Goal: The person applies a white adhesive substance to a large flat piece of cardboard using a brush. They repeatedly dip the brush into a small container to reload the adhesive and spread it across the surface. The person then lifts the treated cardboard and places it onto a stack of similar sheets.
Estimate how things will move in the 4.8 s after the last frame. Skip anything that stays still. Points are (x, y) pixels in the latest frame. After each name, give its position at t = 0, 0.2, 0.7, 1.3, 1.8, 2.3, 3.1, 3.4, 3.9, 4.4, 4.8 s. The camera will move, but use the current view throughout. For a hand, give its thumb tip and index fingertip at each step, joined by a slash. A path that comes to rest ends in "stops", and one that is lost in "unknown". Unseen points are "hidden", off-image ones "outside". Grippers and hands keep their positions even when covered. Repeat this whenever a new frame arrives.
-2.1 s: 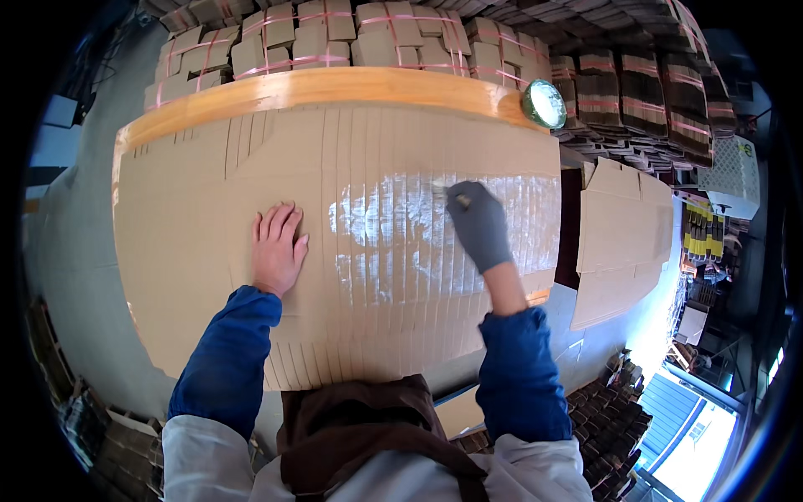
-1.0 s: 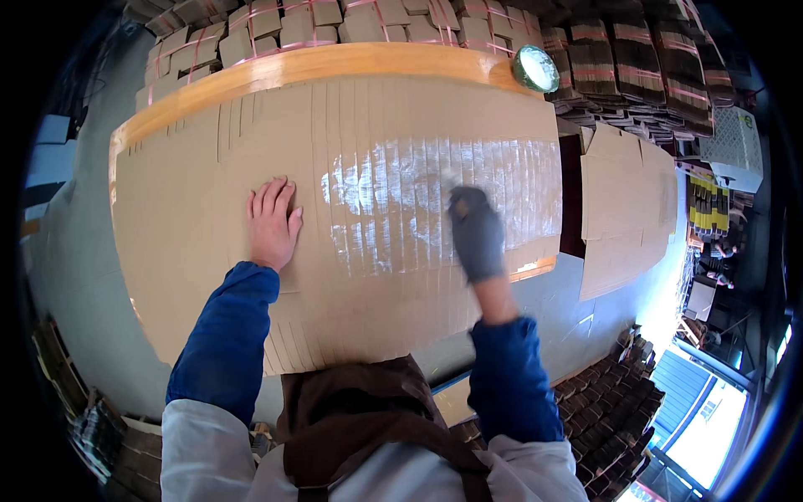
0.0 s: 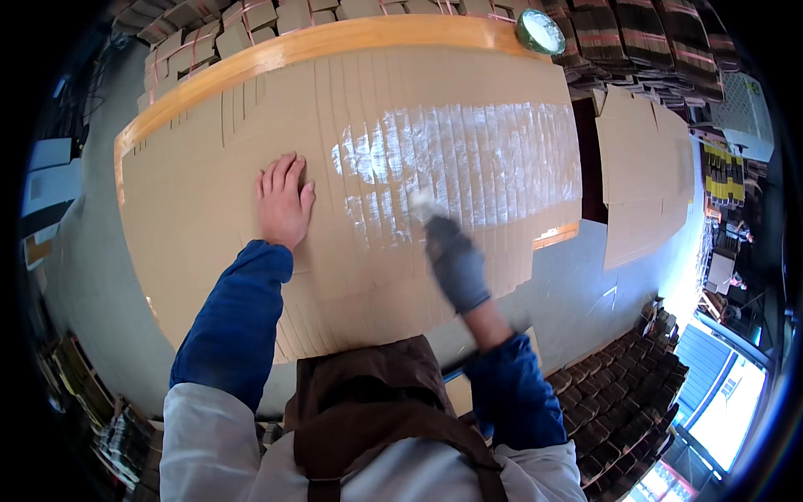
small wooden-handled glue brush: (427, 216) (429, 227) (445, 238) (489, 234) (492, 235) (489, 202) (484, 122) (476, 119) (516, 114) (409, 141) (412, 153)
right hand: (432, 239)/(430, 227) (435, 252)/(431, 241) (446, 264)/(440, 254) (476, 255)/(478, 247) (485, 259)/(481, 249) (484, 224)/(482, 212) (484, 145)/(477, 134) (474, 143)/(467, 137) (517, 128)/(515, 118) (414, 143)/(414, 141) (409, 156)/(413, 151)

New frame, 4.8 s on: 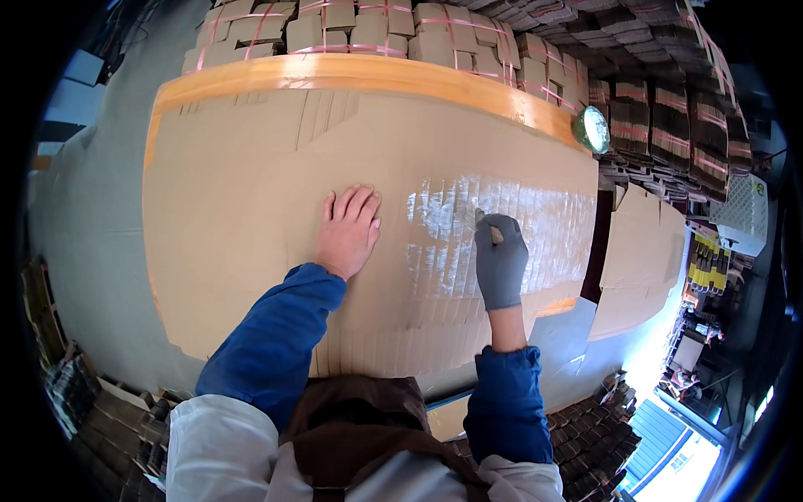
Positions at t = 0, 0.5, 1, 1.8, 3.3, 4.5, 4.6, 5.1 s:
small wooden-handled glue brush: (486, 222) (467, 215) (432, 189) (442, 188) (427, 196) (420, 216) (426, 218) (417, 243)
right hand: (482, 225)/(486, 220) (465, 223)/(469, 219) (447, 189)/(444, 189) (470, 194)/(464, 182) (440, 197)/(440, 193) (428, 223)/(430, 218) (429, 225)/(432, 220) (418, 254)/(423, 248)

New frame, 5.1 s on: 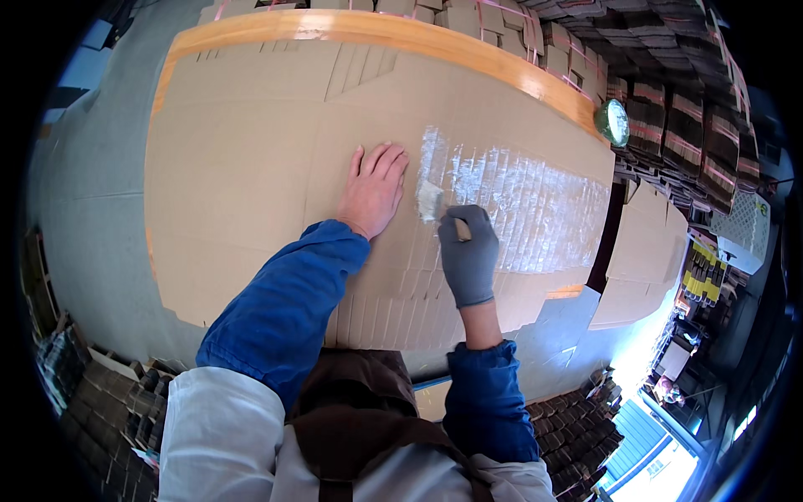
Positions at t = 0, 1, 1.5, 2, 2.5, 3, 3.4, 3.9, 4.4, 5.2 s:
small wooden-handled glue brush: (445, 210) (491, 288) (437, 214) (449, 189) (436, 236) (428, 260) (435, 243) (427, 260) (409, 282) (410, 284)
left hand: (397, 181)/(404, 157) (383, 169)/(391, 153) (369, 196)/(374, 173) stops
right hand: (445, 221)/(451, 214) (493, 295)/(498, 291) (443, 220)/(448, 214) (443, 192)/(447, 186) (431, 246)/(437, 238) (427, 270)/(432, 263) (430, 252)/(436, 244) (426, 272)/(432, 263) (420, 301)/(414, 287) (417, 309)/(411, 299)

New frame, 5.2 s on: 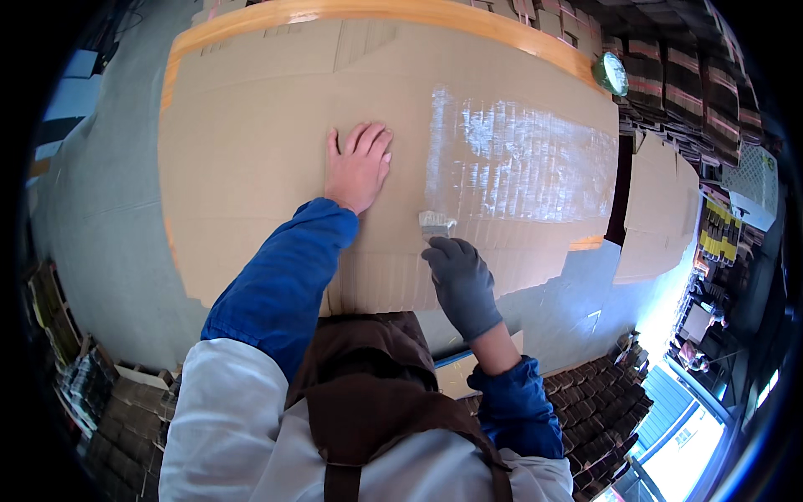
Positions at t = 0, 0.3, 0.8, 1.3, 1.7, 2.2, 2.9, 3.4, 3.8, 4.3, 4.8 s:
small wooden-handled glue brush: (437, 235) (455, 227) (475, 224) (484, 198) (480, 175) (458, 141) (524, 113) (510, 102) (471, 100) (486, 179) (525, 207)
right hand: (446, 259)/(439, 249) (467, 249)/(461, 237) (483, 244)/(476, 235) (478, 221)/(475, 209) (488, 197)/(489, 188) (477, 154)/(477, 144) (526, 117)/(524, 115) (512, 107)/(511, 103) (499, 102)/(498, 100) (482, 186)/(481, 177) (518, 228)/(517, 219)

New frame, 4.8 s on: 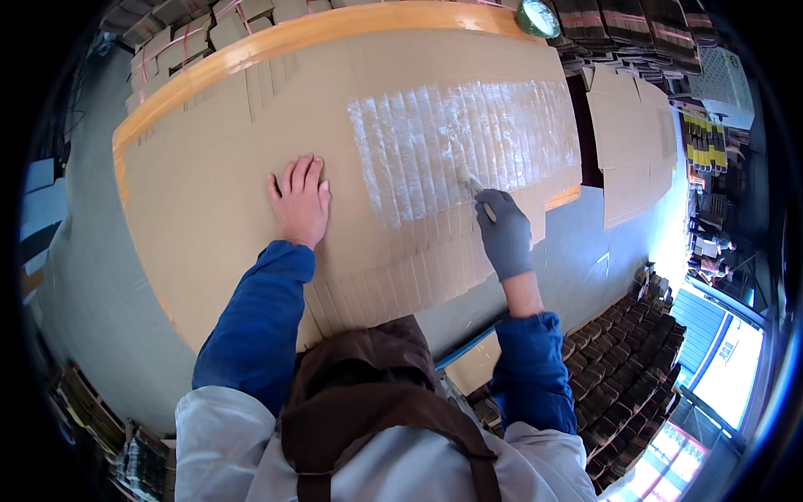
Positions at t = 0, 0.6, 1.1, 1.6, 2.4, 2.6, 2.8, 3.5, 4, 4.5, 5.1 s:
small wooden-handled glue brush: (476, 190) (471, 190) (465, 150) (464, 125) (518, 143) (492, 158) (496, 176) (574, 165) (577, 155) (562, 114) (586, 39)
left hand: (323, 185)/(318, 161) (321, 186)/(314, 161) (322, 186)/(316, 158) (312, 192)/(308, 165) (309, 194)/(305, 167) (309, 192)/(304, 163) (305, 195)/(300, 167) (304, 178)/(291, 156) (292, 185)/(279, 162) (292, 191)/(278, 168) (303, 194)/(290, 168)
right hand: (475, 212)/(471, 203) (461, 218)/(461, 208) (463, 169)/(459, 161) (476, 140)/(475, 135) (516, 157)/(517, 149) (507, 168)/(508, 161) (496, 189)/(496, 182) (571, 178)/(572, 170) (579, 167)/(580, 160) (571, 129)/(570, 124) (587, 47)/(587, 41)

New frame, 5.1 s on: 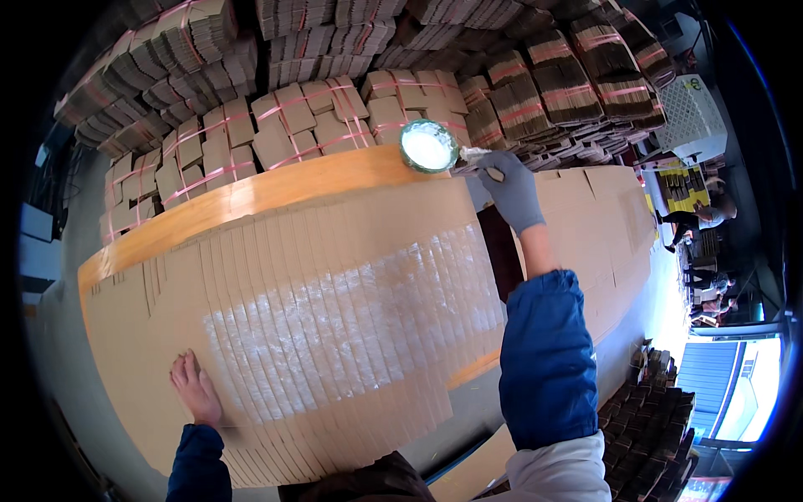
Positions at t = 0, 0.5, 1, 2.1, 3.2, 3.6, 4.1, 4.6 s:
small wooden-handled glue brush: (482, 162) (429, 152) (460, 144) (455, 146) (446, 167) (273, 310) (238, 328) (234, 327)
left hand: (201, 375)/(188, 353) (201, 372)/(186, 356) (202, 373)/(190, 352) (206, 377)/(193, 355) (209, 372)/(196, 351) (213, 373)/(198, 351) stops
right hand: (483, 174)/(484, 164) (436, 167)/(429, 162) (463, 155)/(463, 145) (466, 149)/(466, 142) (472, 175)/(463, 163) (296, 337)/(285, 322) (265, 347)/(246, 334) (249, 348)/(236, 334)

